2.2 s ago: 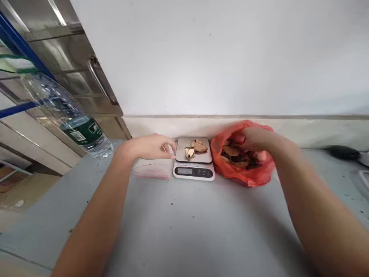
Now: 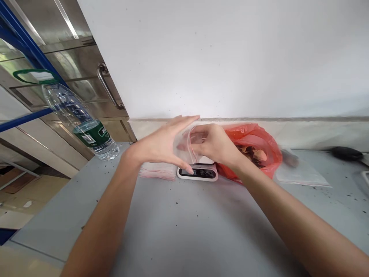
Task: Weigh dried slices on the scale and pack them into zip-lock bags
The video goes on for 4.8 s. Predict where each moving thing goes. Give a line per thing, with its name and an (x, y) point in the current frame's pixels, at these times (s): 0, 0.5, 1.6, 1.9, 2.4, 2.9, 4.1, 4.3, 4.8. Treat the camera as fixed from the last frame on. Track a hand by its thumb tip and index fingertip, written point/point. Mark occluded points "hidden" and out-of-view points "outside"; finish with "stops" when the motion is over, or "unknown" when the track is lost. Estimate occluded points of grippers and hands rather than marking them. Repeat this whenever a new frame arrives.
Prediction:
light brown dried slices: (198, 151) (198, 151) (200, 136) (199, 139) (170, 156) (187, 164) (192, 158) (193, 150) (192, 150)
clear zip-lock bag: (183, 146) (165, 147) (174, 151) (179, 149) (179, 145) (187, 149) (195, 141) (196, 136) (197, 135)
left hand: (198, 168)/(199, 121) (177, 155)/(171, 137) (191, 159)/(184, 142) (196, 158)/(190, 145) (192, 144)/(188, 135) (186, 121)/(191, 114) (194, 139)/(185, 123) (195, 142)/(179, 135) (196, 137)/(180, 136)
right hand: (184, 148)/(186, 147) (189, 141)/(192, 134) (192, 145)/(188, 144) (193, 150)/(188, 144) (199, 131)/(194, 127) (196, 133)/(203, 137) (203, 125)/(223, 127) (208, 128)/(225, 128) (204, 137)/(209, 119)

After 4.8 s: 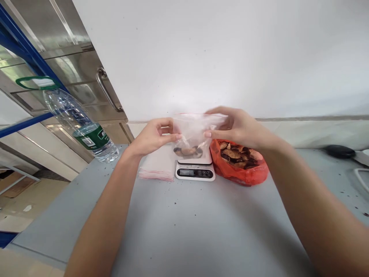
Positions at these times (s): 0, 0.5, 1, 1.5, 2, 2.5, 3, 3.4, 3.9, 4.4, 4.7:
light brown dried slices: (189, 152) (194, 157) (194, 158) (192, 159) (192, 160) (188, 164) (186, 165) (195, 161) (197, 164) (201, 167) (201, 166)
clear zip-lock bag: (193, 136) (195, 140) (196, 143) (195, 144) (196, 146) (195, 150) (195, 153) (202, 150) (204, 155) (207, 156) (207, 155)
left hand: (192, 139)/(177, 138) (192, 126)/(182, 132) (190, 127)/(181, 132) (187, 128)/(181, 130) (190, 130)/(182, 134) (192, 132)/(186, 138) (197, 133)/(193, 139) (198, 133)/(193, 139) (199, 137)/(196, 142) (199, 138)/(199, 143) (199, 139)/(200, 141)
right hand: (200, 138)/(204, 121) (199, 140)/(225, 144) (207, 133)/(218, 138) (208, 132)/(225, 139) (210, 135)/(221, 140) (204, 142)/(214, 144) (200, 143)/(213, 146) (203, 139)/(216, 144) (202, 140)/(214, 146) (203, 138)/(211, 147) (206, 140)/(212, 147)

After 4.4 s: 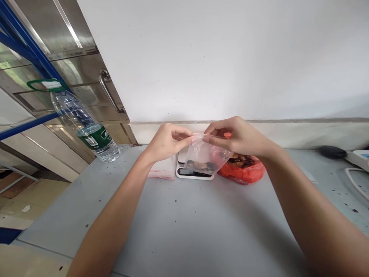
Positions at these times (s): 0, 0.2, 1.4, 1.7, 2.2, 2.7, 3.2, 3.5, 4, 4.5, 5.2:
light brown dried slices: (201, 165) (201, 164) (206, 170) (282, 110) hidden hidden hidden hidden hidden hidden hidden
clear zip-lock bag: (206, 155) (207, 154) (220, 150) (342, 107) (292, 166) stops
dark dried slices: hidden hidden hidden hidden hidden hidden hidden hidden hidden (248, 153) (201, 143)
left hand: (199, 138)/(199, 143) (199, 139)/(200, 141) (220, 119)/(221, 118) (230, 132)/(229, 136) (248, 168)/(248, 171) (236, 160)/(229, 167) (226, 159)/(220, 163) (226, 158)/(220, 164) (225, 158)/(219, 164) (223, 157)/(218, 163) (182, 153)/(179, 146)

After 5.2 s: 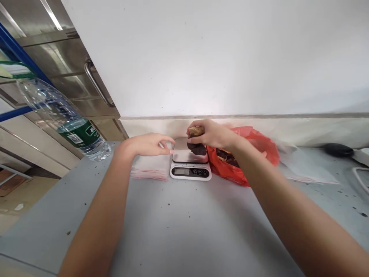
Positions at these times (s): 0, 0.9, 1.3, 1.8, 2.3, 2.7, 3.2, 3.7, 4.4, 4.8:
dark dried slices: (197, 141) (193, 151) (191, 150) (190, 151) stops
clear zip-lock bag: (151, 165) (151, 165) (151, 165) (151, 165) (151, 165) (151, 165) (151, 165) (150, 161) (161, 146) (173, 145)
left hand: (175, 151)/(174, 144) (185, 155)/(173, 153) (183, 154)/(172, 153) (176, 152)/(166, 151) (171, 151)/(162, 152) (165, 156)/(156, 156) (151, 170)/(156, 166) (148, 157)/(156, 151) (171, 133)/(160, 126) (184, 170)/(191, 120)
right hand: (189, 141)/(189, 137) (188, 144)/(185, 142) (190, 139)/(186, 138) (196, 138)/(192, 132) (190, 143)/(187, 140) (195, 132)/(198, 136) unknown

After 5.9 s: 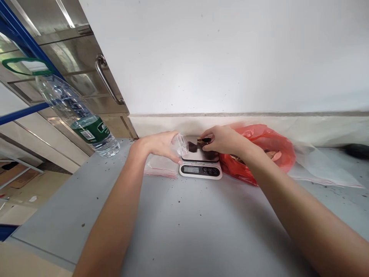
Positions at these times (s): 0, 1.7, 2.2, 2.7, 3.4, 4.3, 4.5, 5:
dark dried slices: (203, 146) (190, 147) (198, 144) (201, 146) (214, 157) (214, 155) (216, 159) (214, 155)
clear zip-lock bag: (172, 150) (164, 151) hidden hidden (205, 141) (209, 139) (210, 144) (209, 140)
right hand: (208, 149)/(198, 143) (192, 145)/(191, 138) (200, 149)/(193, 148) (186, 136)/(182, 131) (207, 120)/(214, 125) (230, 130)/(240, 134) (230, 131)/(251, 136) (225, 131)/(237, 136)

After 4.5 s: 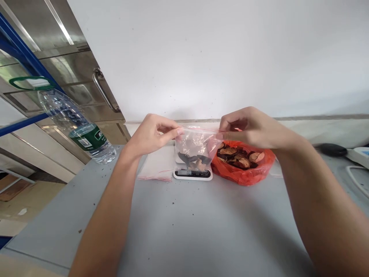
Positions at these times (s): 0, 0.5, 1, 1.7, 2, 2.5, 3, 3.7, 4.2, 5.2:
dark dried slices: (194, 161) (192, 157) (190, 158) (196, 164) (197, 163) (200, 163) (197, 159) (192, 142) (231, 150) hidden
clear zip-lock bag: (197, 148) (196, 145) (196, 146) (200, 152) (203, 151) (205, 152) (202, 147) (205, 123) (248, 143) (291, 162)
left hand: (185, 130)/(183, 140) (186, 128)/(183, 136) (189, 126)/(190, 133) (198, 135)/(198, 138) (198, 132)/(197, 141) (200, 131)/(200, 135) (196, 130)/(196, 134) (198, 142)/(195, 133) (236, 155)/(223, 140) (242, 179)/(235, 178)
right hand: (214, 137)/(231, 140) (209, 137)/(220, 140) (204, 140)/(209, 140) (203, 142)/(215, 145) (202, 143)/(211, 145) (200, 138)/(206, 143) (197, 135)/(215, 141) (214, 120)/(234, 127) (250, 144)/(252, 152) (275, 145)/(261, 144)

